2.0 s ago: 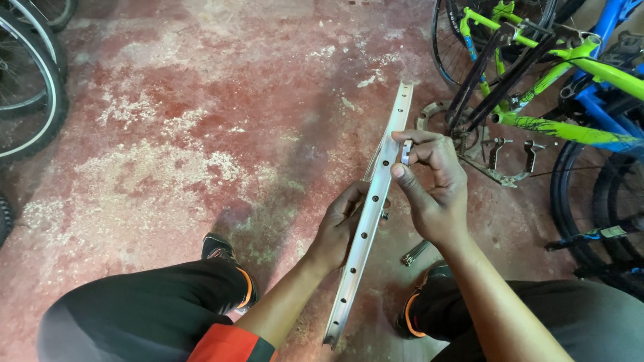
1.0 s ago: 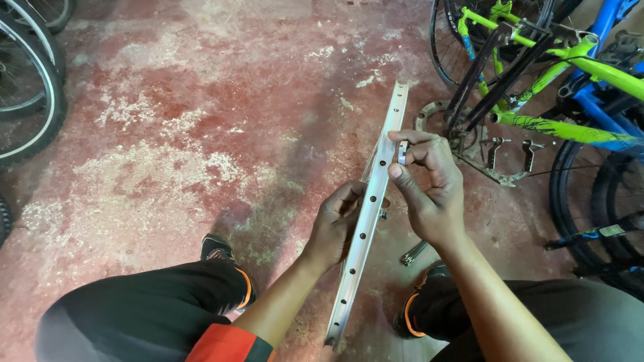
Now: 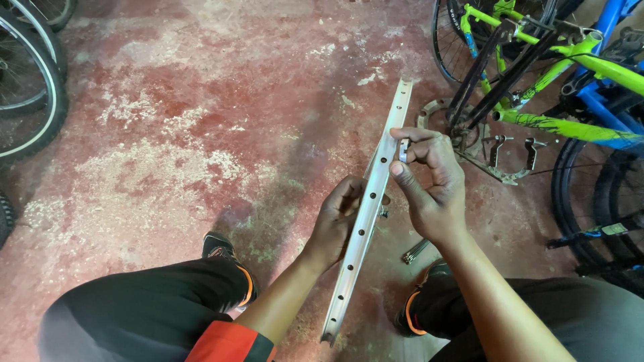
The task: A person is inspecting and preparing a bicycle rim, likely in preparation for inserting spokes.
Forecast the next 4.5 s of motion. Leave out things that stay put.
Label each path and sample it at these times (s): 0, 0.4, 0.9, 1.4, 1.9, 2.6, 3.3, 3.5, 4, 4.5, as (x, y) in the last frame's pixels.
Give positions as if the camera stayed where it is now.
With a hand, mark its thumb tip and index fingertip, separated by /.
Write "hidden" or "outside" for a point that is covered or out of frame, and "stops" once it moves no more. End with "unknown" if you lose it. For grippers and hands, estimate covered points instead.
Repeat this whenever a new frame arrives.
silver spoked bicycle rim: (369, 207) (375, 208) (359, 210) (357, 209) stops
small silver spoke wrench: (404, 150) (407, 152) (393, 165) (377, 177) (370, 184) (362, 181) (370, 178) (371, 180) (373, 184) (369, 175)
left hand: (378, 208)/(375, 191) (375, 203)/(379, 196) (358, 178)/(367, 171) (360, 174)/(363, 175) (364, 177)/(356, 182) (352, 172)/(351, 173) (358, 174)/(354, 160) (359, 171)/(348, 167) (368, 175)/(354, 173) (363, 168)/(348, 167)
right hand: (391, 160)/(403, 166) (394, 162)/(407, 169) (392, 178)/(396, 180) (376, 180)/(375, 179) (370, 183)/(366, 186) (361, 182)/(353, 178) (378, 173)/(358, 166) (370, 176)/(355, 161) (355, 182)/(359, 174) (370, 176)/(355, 162)

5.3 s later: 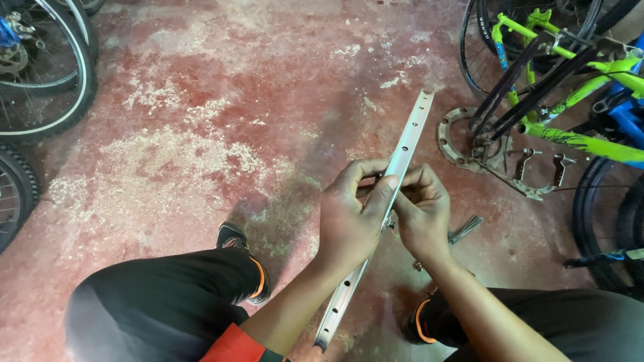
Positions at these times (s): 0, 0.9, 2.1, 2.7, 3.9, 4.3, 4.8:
silver spoked bicycle rim: (377, 216) (376, 217) (370, 216) (384, 221) (377, 225) (369, 226) (366, 223)
small silver spoke wrench: hidden hidden hidden (416, 170) (396, 180) (389, 183) (387, 188)
left hand: (397, 181)/(388, 168) (387, 174)/(379, 172) (378, 175)/(372, 171) (386, 194)/(390, 194) (376, 192)/(387, 192) (363, 187)/(381, 197) (381, 177)/(381, 199)
right hand: (385, 186)/(396, 189) (385, 196)/(382, 175) (372, 191)/(375, 194) (403, 185)/(410, 187) (398, 185)/(391, 182) (392, 190)/(386, 186) (391, 194)/(382, 191)

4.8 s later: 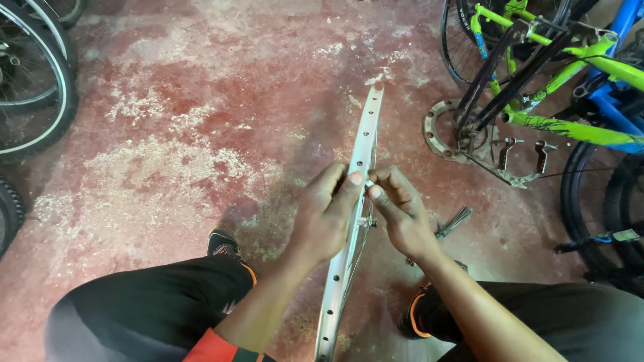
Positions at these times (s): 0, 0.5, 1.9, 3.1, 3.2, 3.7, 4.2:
silver spoked bicycle rim: (349, 219) (356, 200) (356, 203) stops
small silver spoke wrench: (369, 184) (369, 184) (373, 185) (381, 192) (382, 192) hidden hidden
left hand: (359, 173)/(362, 195) (359, 176)/(353, 189) (360, 180)/(362, 178) (369, 186)/(363, 175) (368, 185)/(362, 176) (361, 183)/(354, 173) (366, 182)/(357, 173)
right hand: (373, 189)/(365, 187) (375, 187)/(367, 184) (377, 188)/(362, 180) (357, 198)/(353, 182) (361, 197)/(356, 182) (359, 205)/(366, 197) (368, 203)/(368, 178)

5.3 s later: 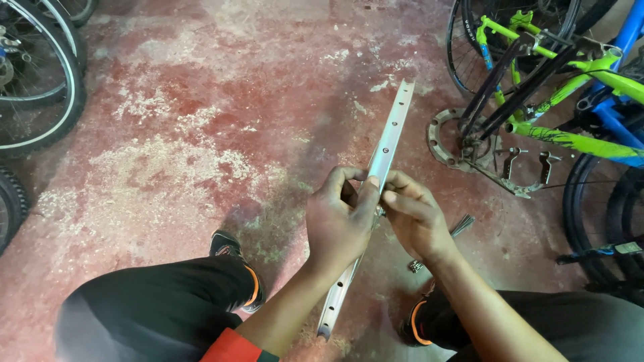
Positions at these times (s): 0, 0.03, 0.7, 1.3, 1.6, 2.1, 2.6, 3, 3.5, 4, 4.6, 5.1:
silver spoked bicycle rim: (366, 209) (366, 209) (359, 208) (360, 208) (359, 210) (358, 210) (368, 214) (372, 215) (374, 218) (385, 222) (363, 228) (361, 228)
small silver spoke wrench: hidden hidden (391, 177) (387, 179) (394, 175) (400, 171) (395, 175) (395, 174) (401, 173) (417, 171) hidden hidden
left hand: (374, 185)/(370, 183) (374, 185)/(371, 184) (361, 171)/(371, 190) (366, 186)/(367, 182) (365, 192)/(370, 183) (369, 197)/(371, 190) (379, 207)/(390, 194) (379, 197)/(388, 194) (374, 213)/(387, 196) (407, 215)/(402, 218) (370, 192)/(369, 218) (369, 186)/(352, 190)
right hand: (389, 201)/(370, 181) (383, 202)/(373, 184) (386, 191)/(393, 187) (385, 192)/(390, 191) (392, 186)/(395, 185) (393, 185)/(401, 185) (387, 189)/(395, 192) (387, 187)/(395, 191) (392, 191)/(400, 190) (420, 182)/(422, 183) (377, 208)/(367, 203) (386, 192)/(367, 186)

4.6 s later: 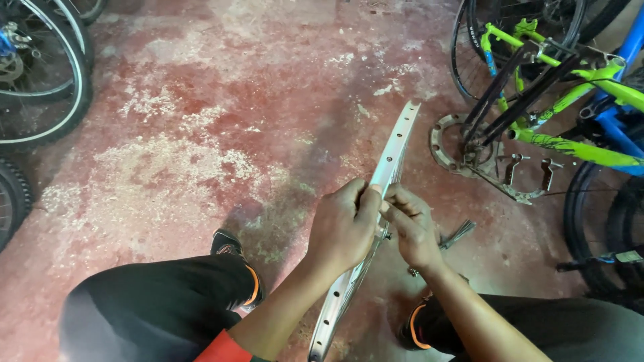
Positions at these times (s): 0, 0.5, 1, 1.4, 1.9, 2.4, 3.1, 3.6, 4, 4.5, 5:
left hand: (377, 193)/(375, 219) (376, 188)/(358, 191) (380, 190)/(364, 194) (377, 189)/(366, 194) (378, 191)/(368, 188) (373, 185)/(362, 182) (376, 186)/(366, 184) (370, 184)/(363, 182) (379, 187)/(370, 184) (372, 185)/(368, 181) (380, 188)/(373, 186)
right hand: (382, 209)/(372, 204) (392, 194)/(373, 187) (395, 195)/(378, 191) (377, 210)/(371, 185) (374, 213)/(362, 185) (372, 209)/(379, 204) (374, 210)/(372, 187) (367, 206)/(385, 197) (385, 206)/(369, 182) (371, 209)/(377, 203) (386, 210)/(370, 175)

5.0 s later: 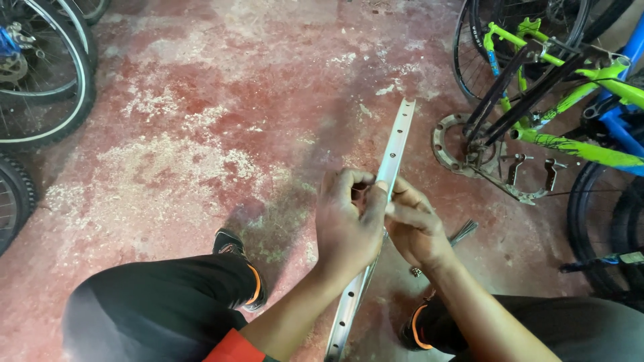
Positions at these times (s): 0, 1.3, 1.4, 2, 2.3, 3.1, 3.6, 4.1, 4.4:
silver spoked bicycle rim: (371, 229) (374, 230) (372, 229) (365, 229) (381, 232) (386, 236) (382, 236) stops
small silver spoke wrench: hidden hidden hidden (411, 178) (407, 175) (403, 179) (397, 184) stops
left hand: (381, 187)/(374, 185) (388, 188)/(379, 186) (386, 189)/(376, 187) (368, 173)/(387, 186) (387, 202)/(391, 189) (387, 198)/(399, 201) (381, 196)/(395, 200) (372, 195)/(391, 194) (373, 194)/(390, 202)
right hand: (387, 210)/(372, 175) (398, 202)/(375, 180) (390, 200)/(380, 188) (398, 185)/(407, 189) (394, 189)/(401, 188) (391, 192)/(394, 192) (388, 193)/(399, 178) stops

